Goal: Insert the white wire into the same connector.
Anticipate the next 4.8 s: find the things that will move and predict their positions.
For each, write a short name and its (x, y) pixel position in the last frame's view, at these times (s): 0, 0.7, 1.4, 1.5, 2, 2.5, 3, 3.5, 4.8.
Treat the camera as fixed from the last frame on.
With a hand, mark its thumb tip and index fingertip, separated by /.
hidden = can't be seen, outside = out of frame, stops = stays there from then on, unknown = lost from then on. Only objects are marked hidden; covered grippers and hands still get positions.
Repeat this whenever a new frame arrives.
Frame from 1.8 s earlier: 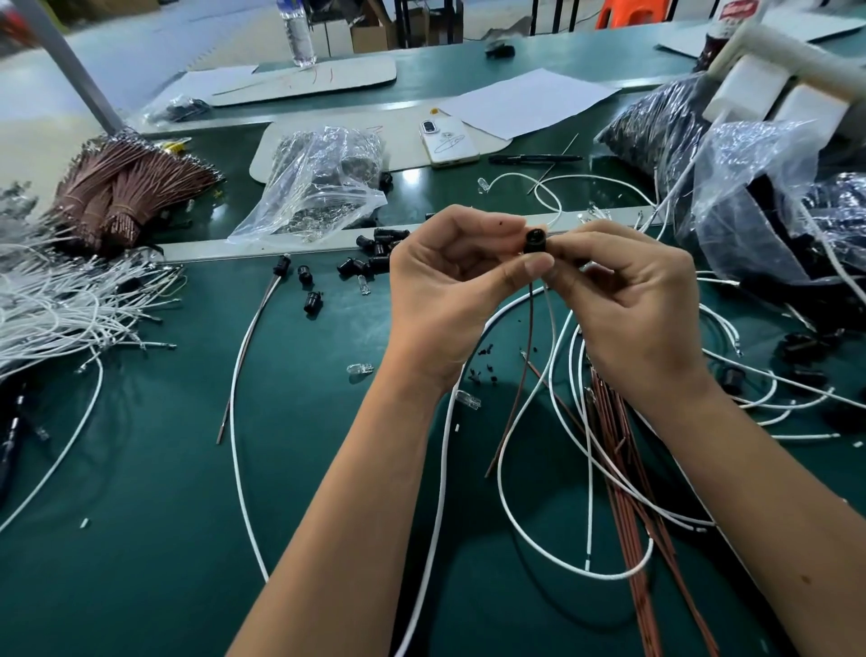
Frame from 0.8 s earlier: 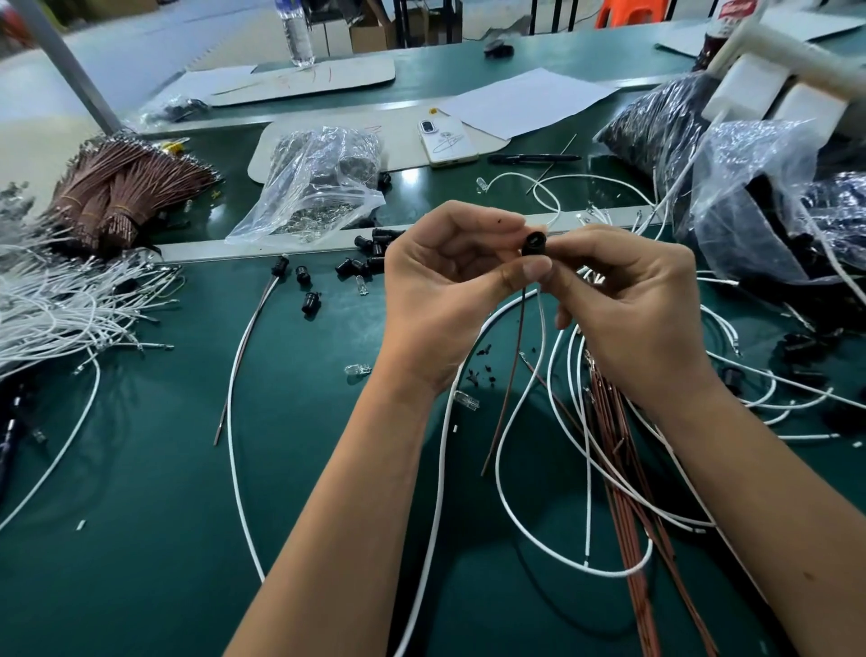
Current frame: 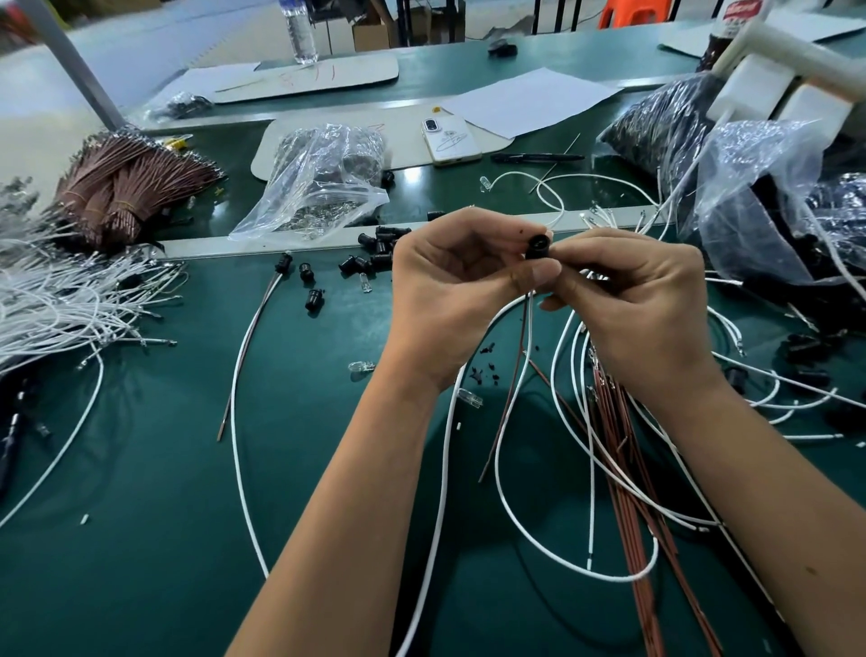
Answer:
black connector: (539, 247) (533, 246) (526, 262) (525, 264) (521, 273) (520, 254) (522, 253) (537, 247) (540, 242)
white wire: (509, 509) (510, 507) (508, 514) (494, 515) (452, 512) (451, 505) (482, 515) (485, 504) (491, 503)
brown wire: (517, 371) (515, 372) (515, 405) (515, 406) (538, 417) (547, 401) (544, 399) (546, 368) (537, 364)
left hand: (549, 282)/(534, 241) (544, 280)/(525, 241) (513, 259)/(517, 251) (514, 257)/(513, 255) (512, 262)/(511, 264) (534, 277)/(516, 252) (533, 278)/(515, 256) (548, 277)/(516, 236) (551, 272)/(505, 234)
right hand: (538, 269)/(537, 242) (533, 272)/(532, 252) (528, 281)/(534, 297) (531, 280)/(535, 300) (529, 290)/(533, 307) (531, 280)/(536, 297) (530, 280)/(528, 289) (539, 266)/(532, 260) (542, 258)/(535, 256)

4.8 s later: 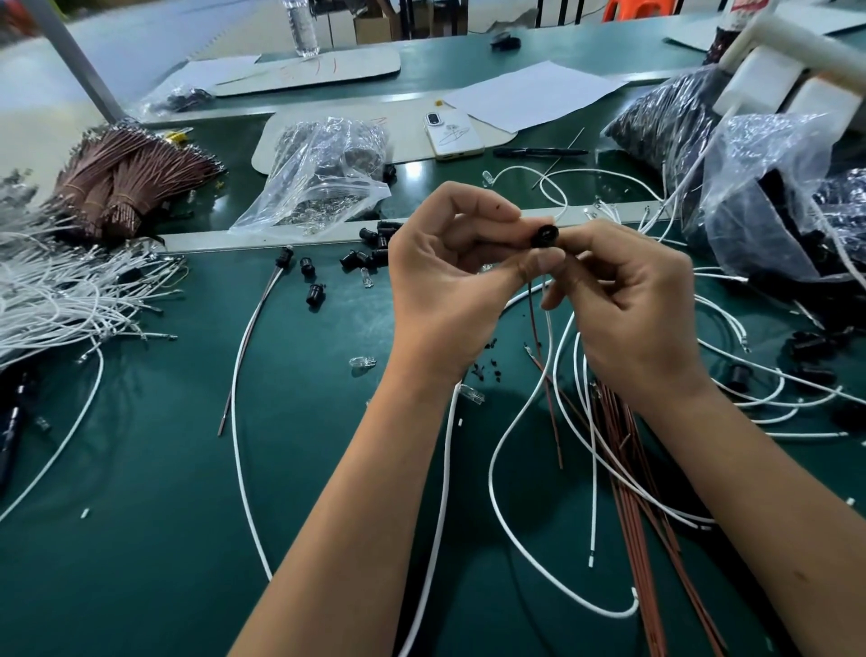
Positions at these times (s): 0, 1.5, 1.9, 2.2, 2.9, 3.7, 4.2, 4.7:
black connector: (544, 236) (534, 238) (542, 239) (539, 238) (552, 243) (555, 236) (520, 243) (509, 249)
white wire: (492, 499) (483, 506) (483, 502) (482, 504) (480, 498) (476, 497) (489, 511) (516, 514)
brown wire: (540, 359) (545, 385) (538, 375) (538, 379) (544, 377) (540, 371) (562, 392) (544, 399)
left hand: (555, 266)/(509, 228) (542, 271)/(504, 239) (548, 275)/(508, 236) (545, 271)/(506, 236) (559, 275)/(518, 233) (560, 271)/(523, 228) (532, 262)/(519, 252) (525, 259)/(512, 256)
right hand: (546, 252)/(539, 250) (522, 275)/(524, 288) (534, 259)/(527, 275) (529, 265)/(530, 283) (542, 258)/(537, 265) (545, 251)/(540, 265) (535, 274)/(534, 292) (518, 287)/(527, 308)

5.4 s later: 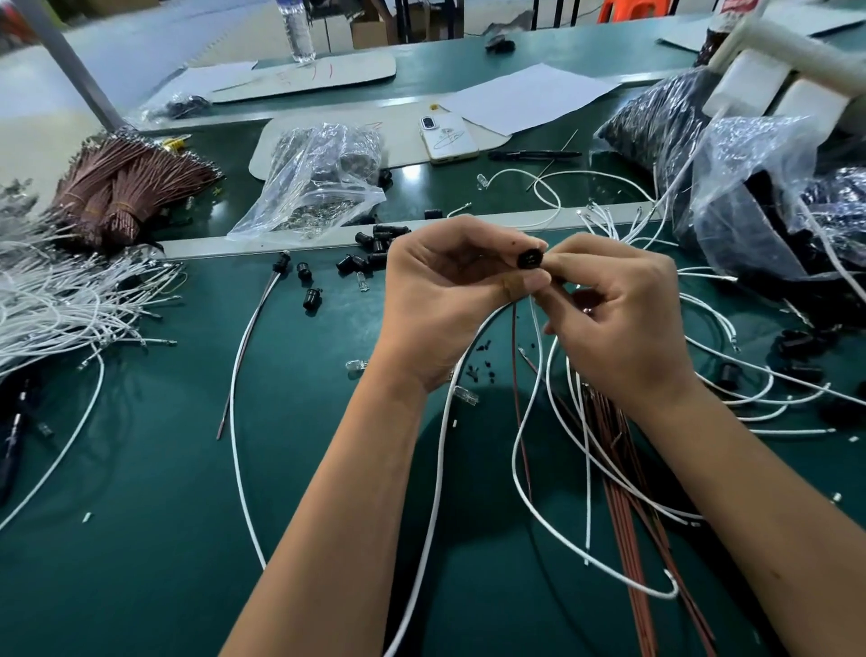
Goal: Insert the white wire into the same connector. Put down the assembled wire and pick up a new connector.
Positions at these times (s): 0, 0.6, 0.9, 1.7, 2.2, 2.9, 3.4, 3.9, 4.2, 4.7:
black connector: (529, 257) (447, 200) (412, 198) (516, 276) (524, 282) (531, 276) (535, 283) (537, 280) (533, 280) (522, 262)
white wire: (521, 490) (470, 526) (486, 458) (472, 540) (473, 542) (474, 546) (472, 549) (470, 544) (477, 552) (478, 549)
brown wire: (516, 386) (423, 391) (407, 345) hidden hidden hidden hidden hidden hidden hidden
left hand: (538, 291)/(527, 252) (451, 226)/(460, 211) (413, 214)/(424, 204) (520, 294)/(516, 277) (528, 300)/(524, 284) (530, 292)/(526, 282) (527, 299)/(527, 292) (533, 299)/(529, 287) (532, 297)/(531, 290) (521, 277)/(511, 273)
right hand: (530, 272)/(525, 272) (507, 293)/(498, 316) (448, 396)/(458, 377) (541, 256)/(543, 259) (530, 264)/(535, 263) (536, 260)/(541, 271) (538, 267)/(543, 279) (538, 265)/(547, 277) (536, 267)/(547, 281) (535, 260)/(519, 247)

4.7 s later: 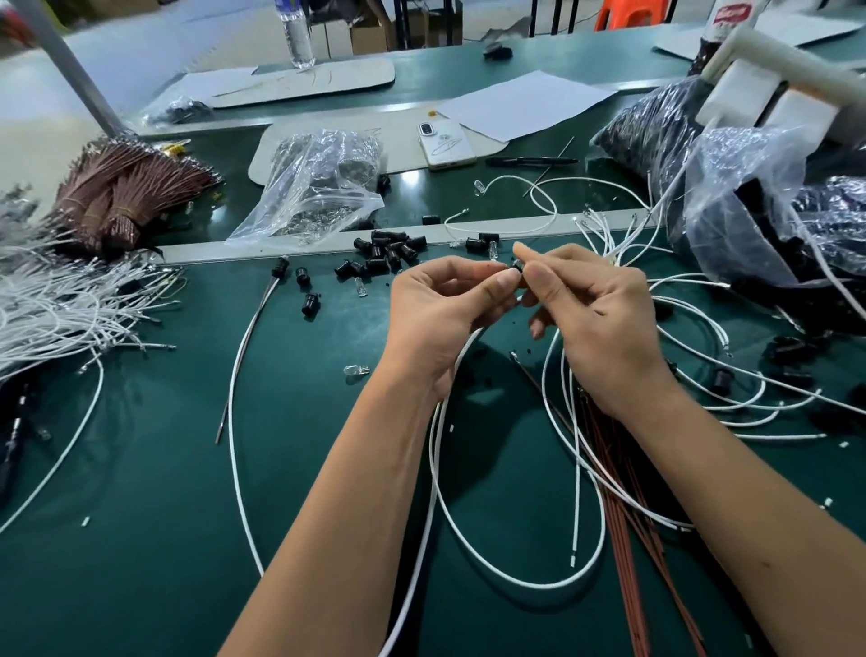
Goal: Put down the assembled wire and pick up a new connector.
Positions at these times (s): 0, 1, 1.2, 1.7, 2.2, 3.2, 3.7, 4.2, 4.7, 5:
black connector: (517, 268) (298, 223) (313, 208) (248, 273) stops
white wire: (474, 553) (230, 358) (171, 381) (201, 402) (148, 421) stops
brown wire: hidden (239, 329) (252, 296) (230, 366) stops
small clear bulb: (518, 263) hidden hidden (245, 266) stops
black connector: (310, 306) (310, 306) (310, 306) (304, 304) hidden hidden hidden hidden hidden (535, 282)
brown wire: hidden hidden hidden hidden hidden (594, 465) (583, 357) (572, 249) (509, 232) (508, 228)
left hand: (516, 283)/(506, 279) (206, 363)/(198, 408) (143, 426)/(107, 479) (196, 342)/(148, 378) (414, 257)/(413, 280) (507, 268)/(488, 281) (498, 268)/(498, 263) (553, 325)/(544, 323) (531, 267)/(523, 272) (539, 267)/(531, 271)
right hand: (529, 266)/(514, 253) (282, 210)/(291, 220) (292, 194)/(302, 204) (274, 287)/(308, 277) (418, 273)/(405, 257) (574, 288)/(580, 257) (516, 365)/(542, 363) (643, 184)/(645, 190) (505, 300)/(503, 306) (512, 310)/(509, 315)

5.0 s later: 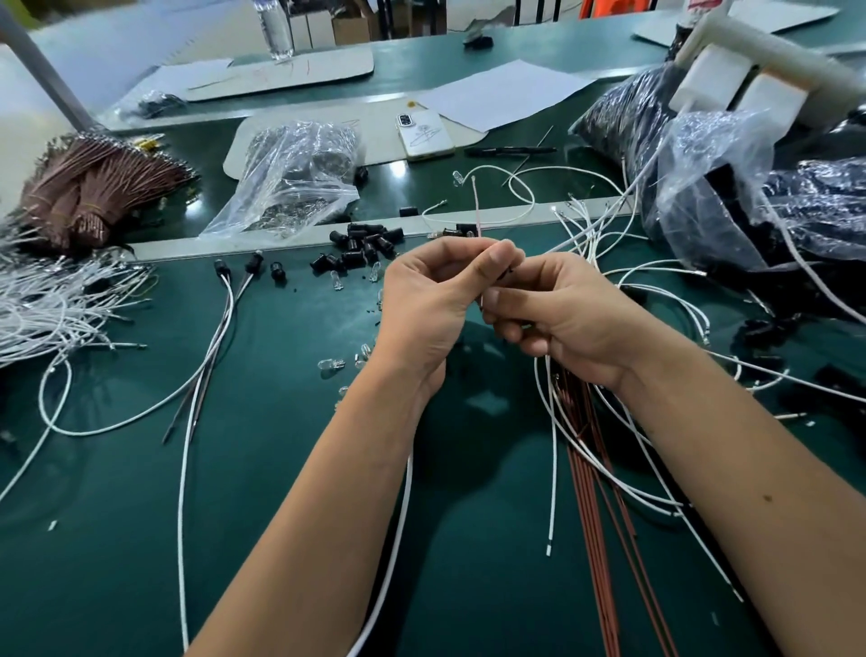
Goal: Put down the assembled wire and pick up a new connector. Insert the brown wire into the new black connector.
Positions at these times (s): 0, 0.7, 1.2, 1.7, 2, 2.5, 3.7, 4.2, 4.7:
black connector: (505, 271) (490, 271) (481, 271) (485, 270) (491, 267) (495, 267) (505, 260) (486, 257) (500, 250)
brown wire: (476, 217) (459, 213) (571, 239) (571, 237) (576, 234) (585, 223) (587, 231) (581, 229) (577, 247)
left hand: (509, 255)/(503, 260) (481, 243)/(469, 248) (478, 262)/(474, 271) (484, 286)/(477, 273) (485, 273)/(486, 271) (487, 273)/(486, 270) (501, 277)/(490, 268) (494, 274)/(481, 252) (506, 273)/(482, 240)
right hand: (483, 300)/(481, 305) (490, 291)/(492, 287) (499, 268)/(514, 259) (505, 264)/(509, 263) (496, 267)/(502, 261) (512, 237)/(518, 264) (524, 225)/(523, 247) (512, 238)/(511, 254) (531, 230)/(518, 247)

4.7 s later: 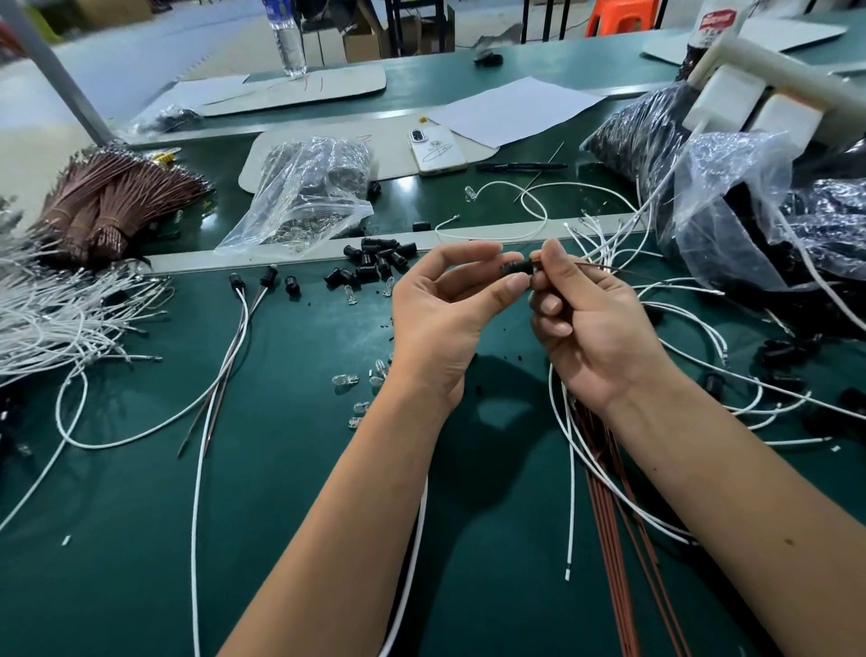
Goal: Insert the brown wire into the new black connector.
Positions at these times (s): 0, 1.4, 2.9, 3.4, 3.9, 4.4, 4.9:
black connector: (517, 268) (472, 241) (470, 281) (485, 290) (448, 286) (463, 284) (480, 283)
brown wire: (595, 267) (469, 213) (473, 366) (481, 369) (456, 351) (475, 385) (454, 351)
white wire: hidden hidden (554, 415) (521, 438) (538, 454) (537, 310) (549, 272)
left hand: (523, 291)/(499, 258) (486, 265)/(476, 245) (466, 282)/(485, 271) (482, 289)/(498, 284) (442, 274)/(457, 265) (528, 313)/(545, 304) (477, 279)/(491, 268)
right hand: (548, 250)/(536, 266) (490, 279)/(484, 310) (545, 333)/(576, 341) (524, 279)/(529, 307) (492, 391)/(526, 395) (568, 242)/(556, 265) (490, 309)/(485, 326)

